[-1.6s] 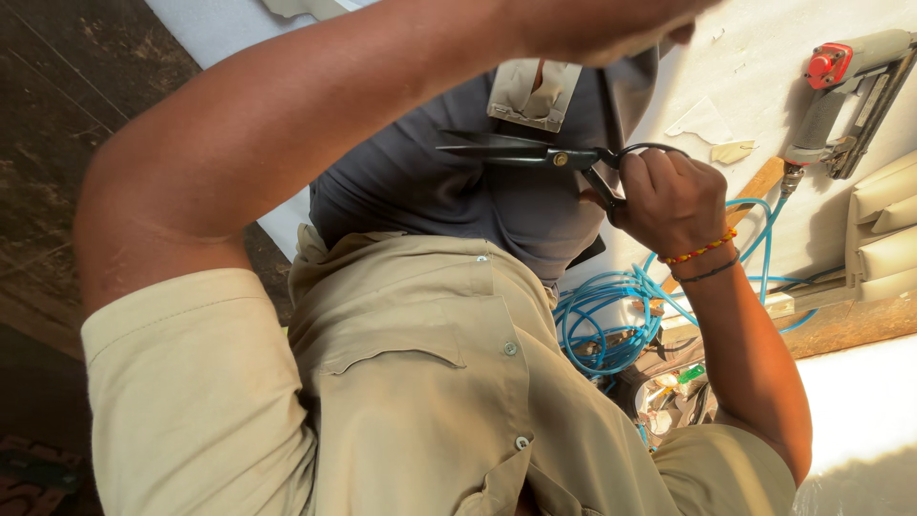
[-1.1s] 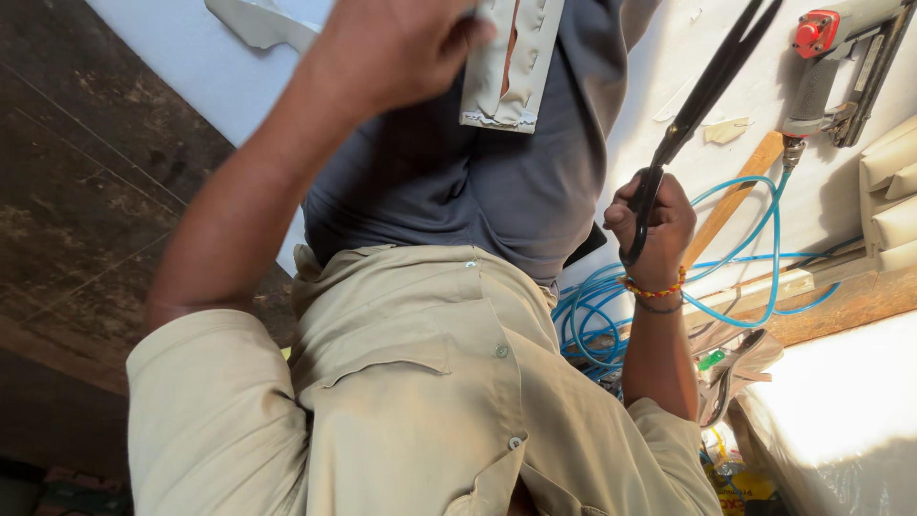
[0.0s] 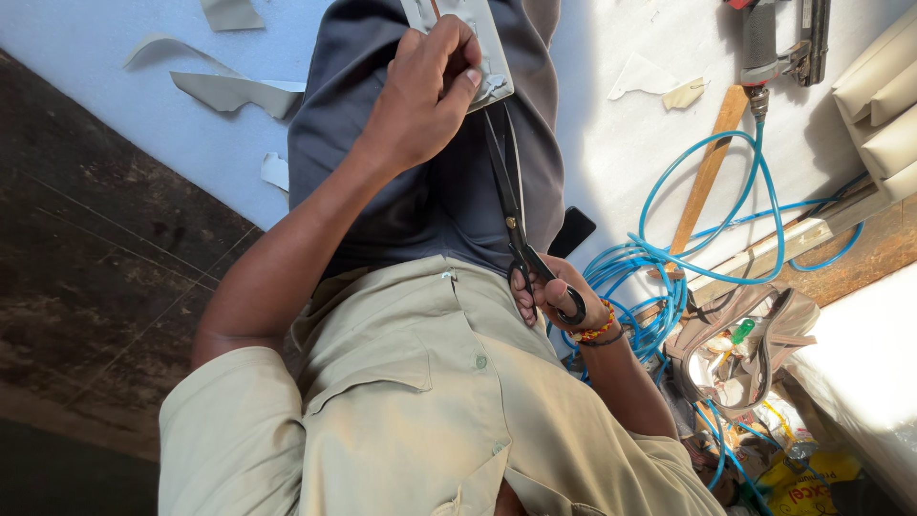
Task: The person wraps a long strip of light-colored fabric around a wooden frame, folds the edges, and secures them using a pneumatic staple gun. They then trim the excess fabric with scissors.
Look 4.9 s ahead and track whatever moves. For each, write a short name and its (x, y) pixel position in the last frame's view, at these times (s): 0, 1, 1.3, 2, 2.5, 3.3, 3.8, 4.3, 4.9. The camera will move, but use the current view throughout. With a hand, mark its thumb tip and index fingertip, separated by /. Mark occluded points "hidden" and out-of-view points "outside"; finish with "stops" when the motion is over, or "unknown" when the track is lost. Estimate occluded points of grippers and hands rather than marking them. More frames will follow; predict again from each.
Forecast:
large black scissors: (512, 222) (508, 171) (511, 168) (514, 130) (507, 117) (492, 65) (479, 17) outside outside
fabric-wrapped wooden frame: (456, 22) outside outside outside outside outside outside outside outside
thin fabric trimming: hidden hidden hidden hidden hidden hidden (463, 24) (466, 44) (432, 83)
left hand: (475, 74)/(470, 60) (472, 84)/(457, 64) (467, 108)/(467, 89) (482, 122)/(487, 108) (487, 128)/(488, 112) (485, 136)/(493, 118) (491, 148)/(493, 133) (482, 165)/(485, 155) (468, 192)/(471, 181)
right hand: (566, 289)/(520, 287) (548, 235)/(521, 244) (563, 233)/(529, 241) (562, 194)/(543, 212) (549, 177)/(533, 202) (537, 124)/(536, 158) (539, 55)/(536, 110) (536, 32)/(532, 88) outside

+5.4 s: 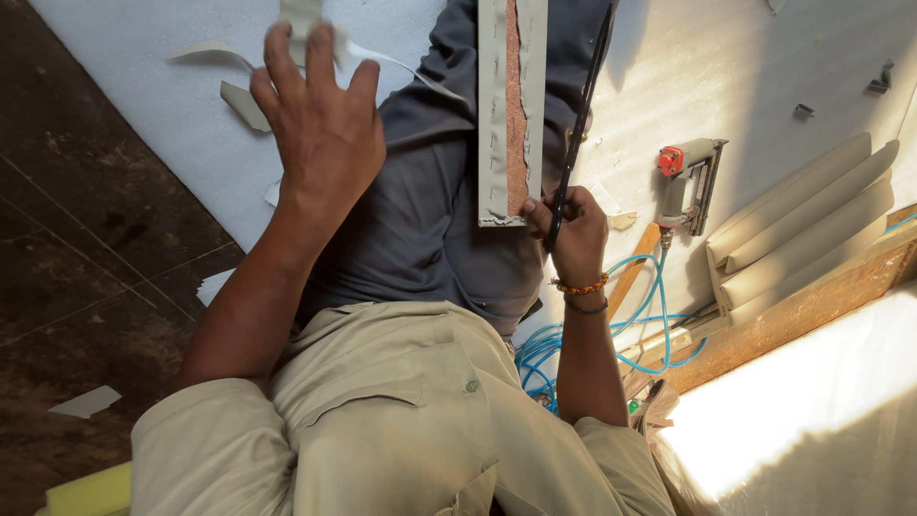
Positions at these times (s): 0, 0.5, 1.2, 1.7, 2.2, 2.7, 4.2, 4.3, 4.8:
large black scissors: (576, 139) (619, 157) (651, 138) (647, 133) (642, 152) (616, 319) (578, 261) (583, 265) (551, 244)
fabric-wrapped wooden frame: (513, 79) (512, 119) (452, 128) (447, 127) (440, 126) (449, 129) (454, 121) (457, 126) (457, 112)
thin fabric trimming: (408, 70) outside stops
left hand: (373, 104)/(378, 76) (511, 115)/(540, 87) (521, 131)/(506, 112) (520, 125)/(492, 109) (543, 226)/(559, 219) (555, 246)/(561, 243) (577, 240)/(572, 240) (578, 244)/(575, 246) (593, 256)/(594, 249)
right hand: (531, 203)/(546, 203) (572, 230)/(587, 218) (600, 198)/(611, 192) (597, 196)/(611, 186) (594, 211)/(608, 205) (591, 349)/(644, 340) (565, 309)/(611, 302) (562, 309)/(606, 293) (555, 293)/(583, 288)

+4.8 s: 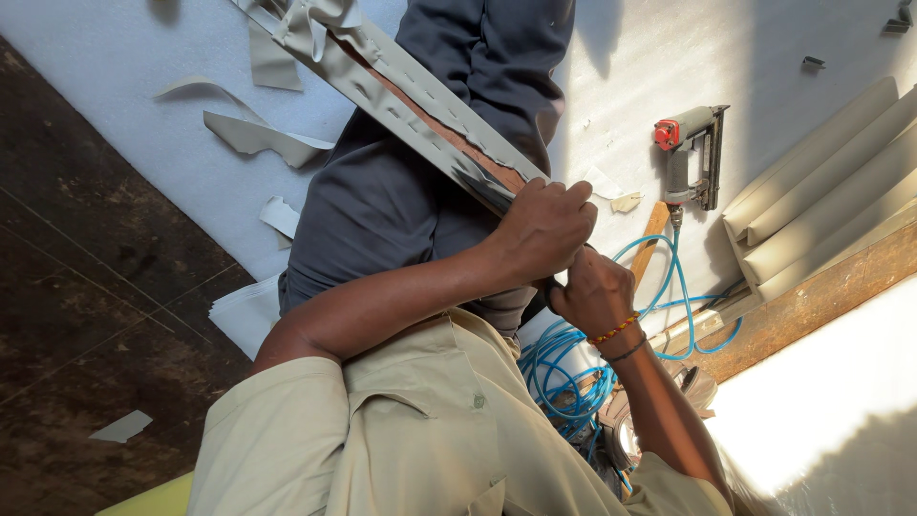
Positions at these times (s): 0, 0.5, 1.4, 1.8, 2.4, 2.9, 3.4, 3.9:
large black scissors: (533, 229) (524, 220) (512, 229) (483, 217) (453, 206) (442, 184) (433, 192) (546, 238)
fabric-wrapped wooden frame: (418, 109) (446, 125) (458, 183) stops
long fabric trimming with bunched end: hidden hidden hidden (541, 237) (512, 227) (513, 216) (496, 213) hidden
left hand: (572, 235)/(570, 227) (592, 259)/(599, 239) (627, 278)/(635, 264) (646, 290)/(661, 276) (668, 308)/(686, 295) (685, 316)/(700, 298) (726, 313)/(730, 292) unknown
right hand: (543, 279)/(571, 270) (538, 286)/(557, 264) (541, 276)/(562, 241) (490, 261)/(527, 233) (473, 256)/(509, 237) (457, 235)/(496, 219) (450, 248)/(487, 226) (550, 304)/(591, 271)

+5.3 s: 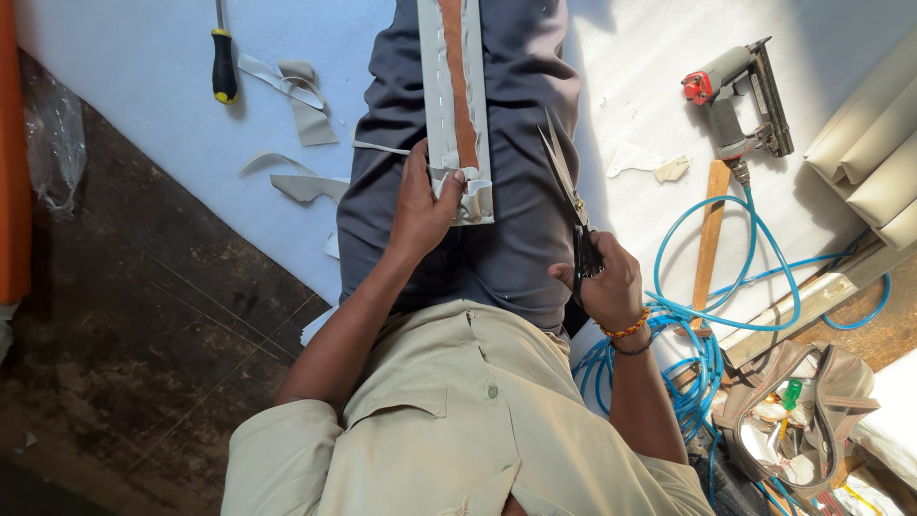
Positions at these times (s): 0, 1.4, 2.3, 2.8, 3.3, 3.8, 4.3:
large black scissors: (577, 208) (588, 334) (518, 328) (521, 333) (533, 340) (525, 333) (536, 339)
fabric-wrapped wooden frame: (454, 86) (454, 215) (453, 239) stops
left hand: (455, 171)/(433, 141) (458, 315)/(463, 305) (472, 303)/(473, 299) (477, 311)/(468, 300) (482, 311)/(481, 301) (475, 317)/(475, 311) (486, 311)/(480, 302)
right hand: (546, 268)/(589, 252) (591, 396)/(627, 367) (537, 373)/(575, 344) (546, 365)/(580, 353) (557, 371)/(593, 361) (550, 364)/(588, 353) (574, 360)/(599, 361)

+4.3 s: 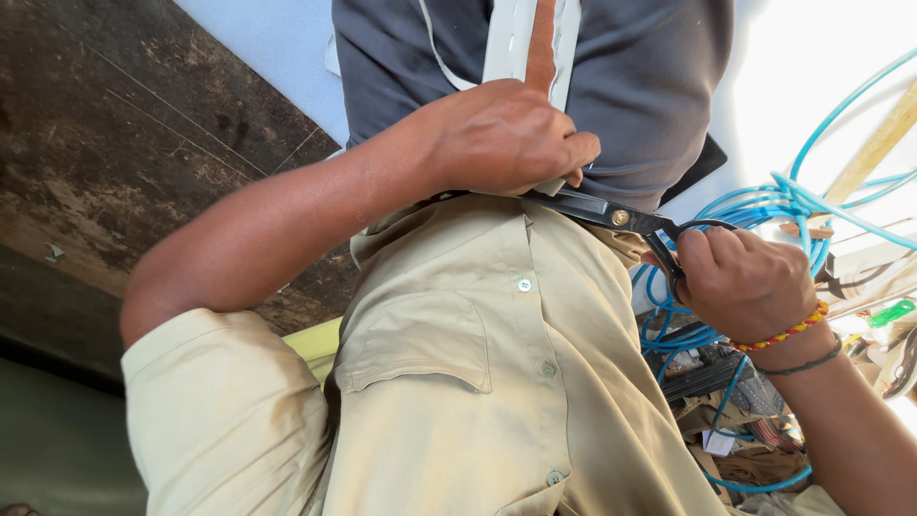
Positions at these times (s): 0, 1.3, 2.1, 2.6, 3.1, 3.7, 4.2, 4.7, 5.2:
large black scissors: (619, 218) (627, 219) (575, 177) (591, 183) (706, 157) (649, 190) (643, 195) (663, 220) (636, 205)
fabric-wrapped wooden frame: (534, 50) (531, 36) (533, 15) (536, 26) (531, 40) (534, 20) (538, 17) (533, 37) (548, 21)
long fabric trimming with bunched end: (434, 50) (434, 50) (434, 50) (434, 50) (434, 50) outside outside (460, 12) (445, 3)
small rectangular fabric offcut: hidden (546, 195) (552, 154) (567, 158) hidden hidden hidden hidden hidden
left hand: (563, 175)/(556, 159) (477, 219)/(451, 217) (493, 161)/(501, 140) (505, 166)/(503, 140) outside (489, 137)/(507, 129) (555, 135)/(567, 129) (508, 195)/(541, 154) (510, 172)/(517, 162)
right hand: (667, 254)/(705, 262) (637, 255)/(705, 250) (608, 223)/(665, 194) (661, 218)/(682, 207) (651, 238)/(700, 212) (617, 269)/(663, 240) (658, 262)/(720, 237) (673, 314)/(675, 288) (620, 286)/(619, 265)

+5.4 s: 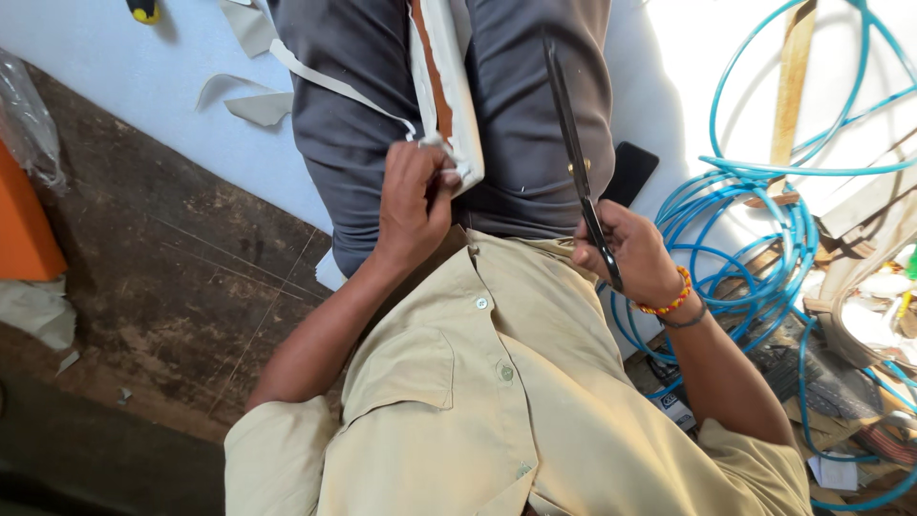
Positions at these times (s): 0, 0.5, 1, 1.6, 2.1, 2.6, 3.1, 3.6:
large black scissors: (579, 171) (618, 250) (589, 269) (557, 231) (567, 233) (564, 215) (563, 72) outside
fabric-wrapped wooden frame: (441, 64) (484, 45) (504, 47) (505, 41) (502, 49) (492, 53) (475, 46) (536, 24)
long fabric trimming with bunched end: (351, 93) (390, 74) (407, 72) (407, 70) (404, 66) (389, 59) (219, 50) (25, 40)
left hand: (458, 174)/(453, 165) (521, 159)/(518, 132) (537, 143)/(531, 130) (527, 144)/(498, 153) (524, 145)/(497, 153) (450, 141)/(430, 140) (413, 113)/(425, 41) (545, 121)/(634, 17)
right hand: (574, 256)/(582, 241) (657, 345)/(625, 321) (630, 343)/(608, 337) (609, 287)/(575, 313) (608, 289)/(598, 320) (597, 285)/(596, 302) (520, 162)/(544, 142) (728, 139)/(761, 129)

